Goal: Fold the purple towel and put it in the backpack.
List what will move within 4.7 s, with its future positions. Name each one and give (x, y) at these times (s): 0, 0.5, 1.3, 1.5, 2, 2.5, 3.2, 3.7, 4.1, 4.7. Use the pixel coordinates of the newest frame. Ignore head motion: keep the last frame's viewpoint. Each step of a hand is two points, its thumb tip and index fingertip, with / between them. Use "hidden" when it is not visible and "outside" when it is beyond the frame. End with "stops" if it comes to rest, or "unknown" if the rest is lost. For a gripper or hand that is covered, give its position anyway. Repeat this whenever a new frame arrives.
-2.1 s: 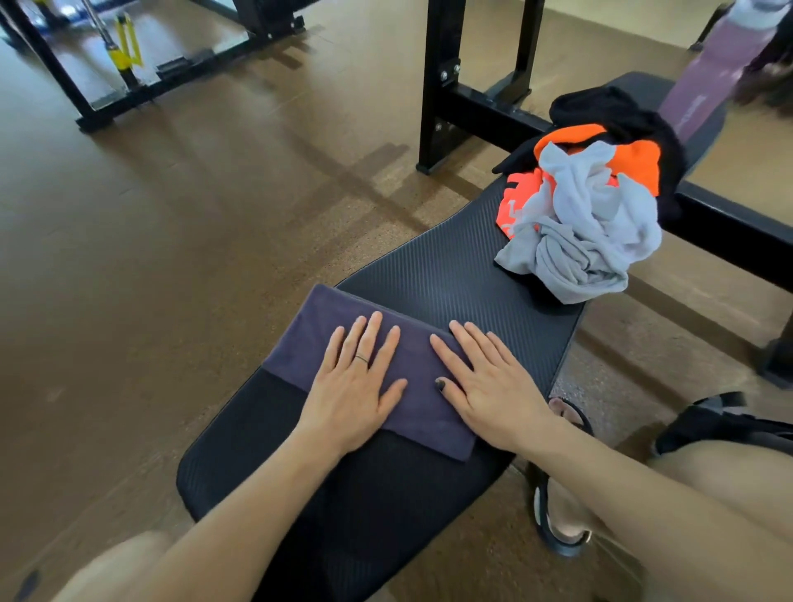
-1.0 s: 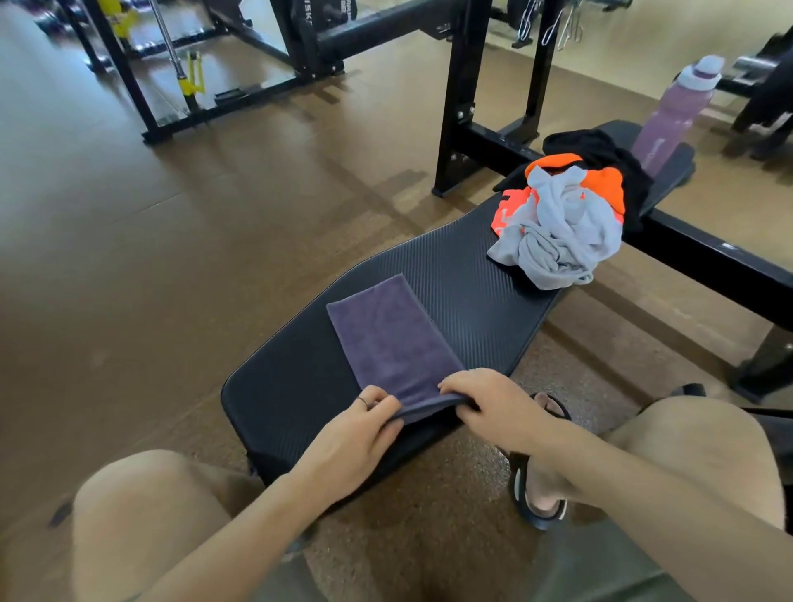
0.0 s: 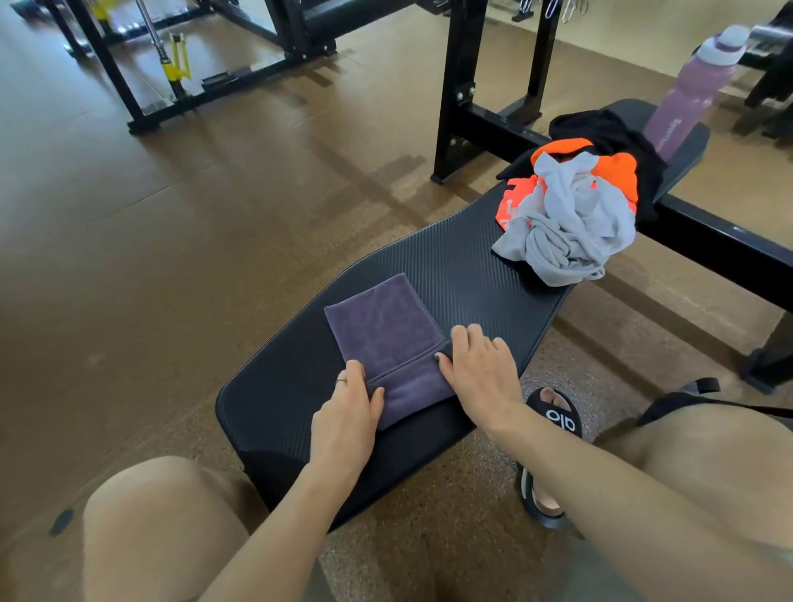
purple towel: (392, 349) (390, 342) (388, 364) (388, 366) (388, 368) (386, 370) (390, 363) (400, 393) (468, 410) outside
left hand: (378, 383)/(363, 383) (412, 421)/(389, 395) (352, 390)/(353, 381) (353, 384)/(350, 376) (355, 390)/(349, 385) (358, 396)/(345, 379) (386, 391)/(380, 385) (386, 408)/(371, 393) (446, 420)/(445, 408) outside
right hand: (446, 357)/(460, 349) (464, 397)/(449, 363) (434, 339)/(437, 344) (438, 343)/(446, 351) (431, 344)/(443, 345) (429, 349)/(440, 340) (421, 378)/(416, 373) (418, 363)/(414, 352) (489, 416)/(469, 361) outside

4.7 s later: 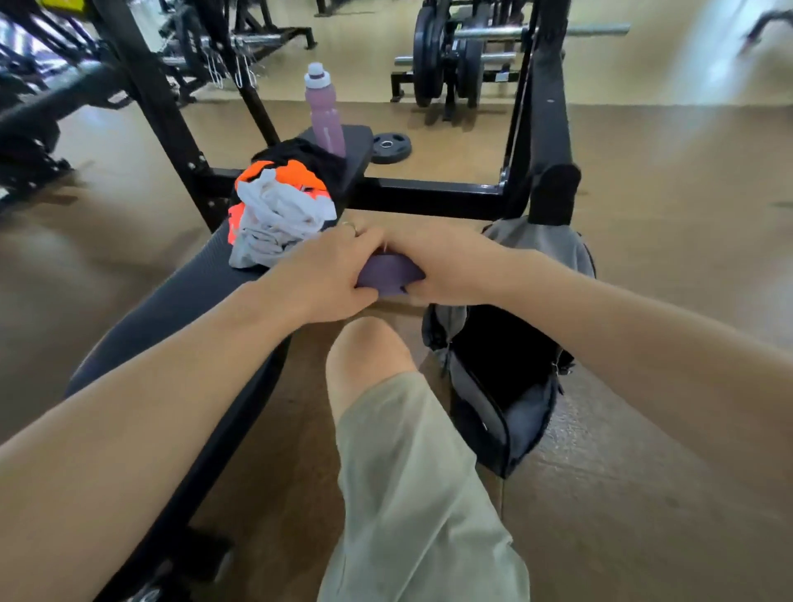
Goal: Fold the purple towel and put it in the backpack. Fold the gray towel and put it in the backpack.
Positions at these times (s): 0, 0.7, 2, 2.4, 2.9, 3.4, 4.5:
purple towel: (389, 273) (528, 344) hidden hidden hidden hidden hidden
gray towel: (264, 242) (264, 242) (264, 242) (264, 242) (258, 248) (236, 271) (213, 354)
left hand: (375, 288)/(377, 258) (477, 393)/(499, 362) (428, 298)/(434, 297) (307, 263)/(305, 253) (275, 281)/(262, 265) (206, 266)/(205, 274) (163, 315)/(168, 310)
right hand: (397, 285)/(383, 260) (546, 358)/(549, 339) (489, 352)/(487, 345) (355, 267)/(352, 272) (277, 253)/(284, 248) (248, 261)/(236, 252) (219, 274)/(216, 277)

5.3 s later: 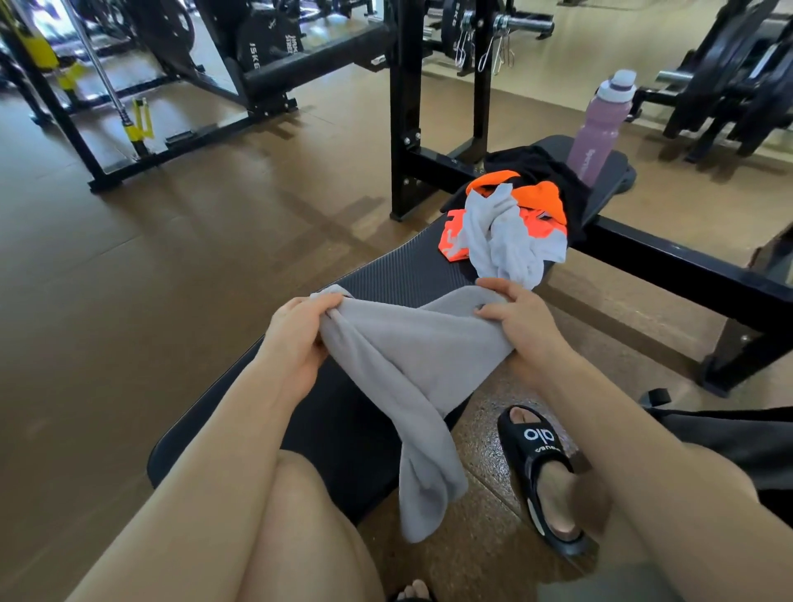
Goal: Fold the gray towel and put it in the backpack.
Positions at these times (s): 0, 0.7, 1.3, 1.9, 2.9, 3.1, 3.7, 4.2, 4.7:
gray towel: (415, 370) (445, 362) (453, 386) (441, 336) (460, 382) (456, 350) (439, 364) (385, 420) (419, 399)
left hand: (340, 299)/(340, 300) (360, 336)/(349, 335) (441, 330)/(423, 322) (403, 232)/(381, 260) (456, 311)/(438, 338) (427, 337)/(415, 361) (369, 301)/(351, 322) (407, 318)/(360, 335) (370, 304)/(347, 322)
right hand: (476, 309)/(473, 281) (500, 289)/(497, 248) (455, 315)/(430, 303) (512, 289)/(502, 310) (459, 237)/(453, 245) (507, 205)/(493, 218) (558, 257)/(559, 253) (410, 341)/(408, 344) (458, 307)/(478, 323)

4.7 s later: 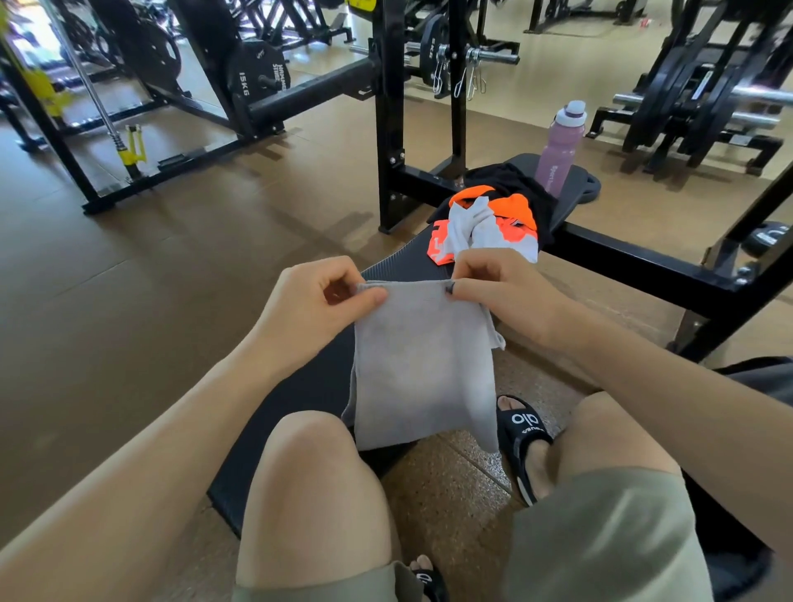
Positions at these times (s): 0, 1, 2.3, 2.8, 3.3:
gray towel: (421, 362) (426, 374) (432, 361) (442, 326) (431, 317)
left hand: (383, 288)/(365, 303) (414, 288)/(405, 288) (408, 312)/(409, 305) (417, 307)/(415, 271) (358, 314)/(363, 305)
right hand: (448, 289)/(464, 301) (435, 304)/(440, 301) (445, 249)/(434, 253) (448, 202)/(433, 206) (511, 180)/(500, 184)

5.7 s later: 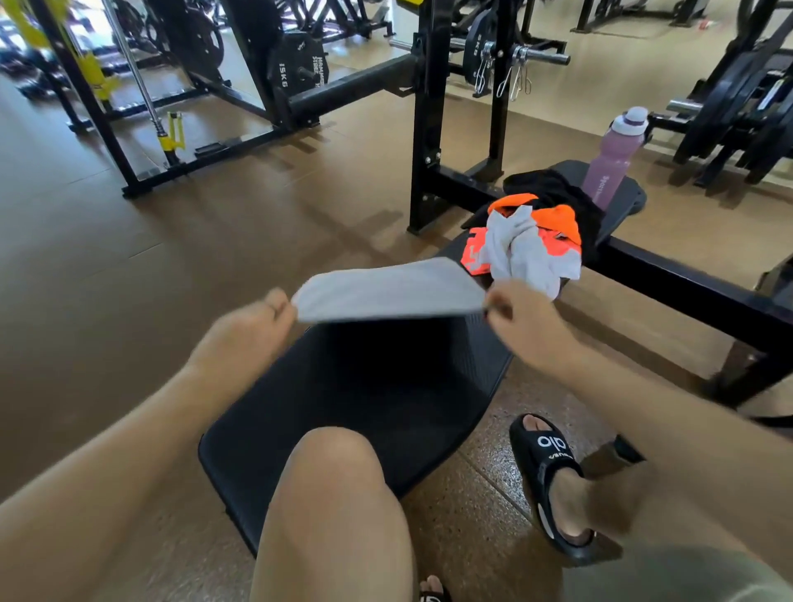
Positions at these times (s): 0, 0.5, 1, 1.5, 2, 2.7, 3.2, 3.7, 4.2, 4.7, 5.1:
gray towel: (388, 292) (388, 366) (391, 378) (393, 375) (389, 373) (389, 368) (389, 368) (390, 371) (406, 392) (379, 403) (373, 393)
right hand: (498, 312)/(494, 313) (489, 416)/(486, 420) (499, 392)/(484, 390) (463, 303)/(455, 300) (457, 294)/(457, 295) (442, 316)/(444, 291) (452, 316)/(455, 290) (457, 295)/(452, 292) (510, 335)/(502, 327) (440, 323)/(430, 315) (398, 303)/(401, 311)

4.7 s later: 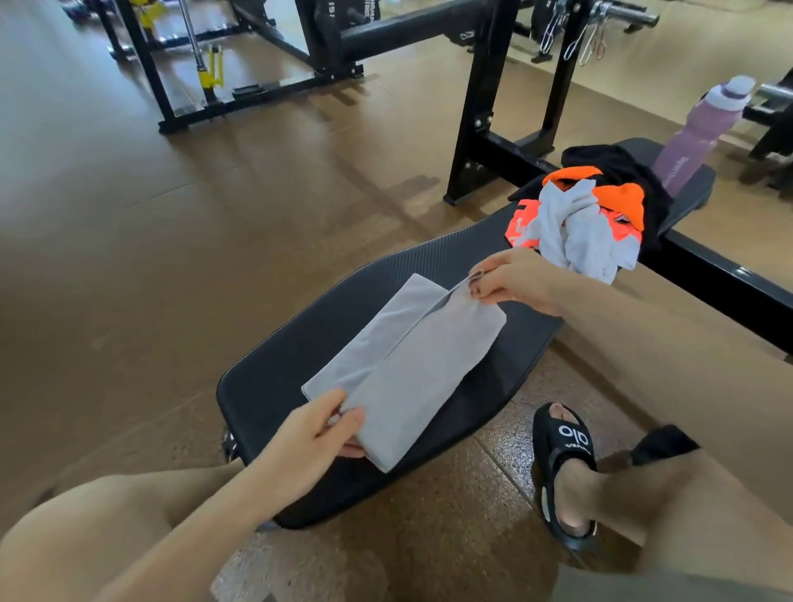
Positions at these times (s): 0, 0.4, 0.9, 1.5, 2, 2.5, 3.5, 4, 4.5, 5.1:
gray towel: (406, 369) (398, 358) (390, 358) (385, 359) (385, 360) (383, 360) (399, 343) (394, 364) (399, 392) (401, 379)
left hand: (359, 413)/(358, 428) (329, 382)/(339, 395) (325, 377)/(321, 389) (318, 375)/(307, 390) (313, 369)/(301, 384) (302, 376)/(298, 380) (330, 364)/(344, 342) (332, 367)/(334, 368) (384, 514)/(384, 463) (363, 423)/(372, 412)
right hand: (480, 295)/(469, 285) (434, 269)/(435, 277) (423, 270)/(426, 275) (418, 262)/(430, 278) (421, 267)/(429, 280) (422, 266)/(429, 279) (342, 423)/(353, 375) (376, 511)/(365, 430) (437, 473)/(415, 460) (443, 438)/(438, 445)

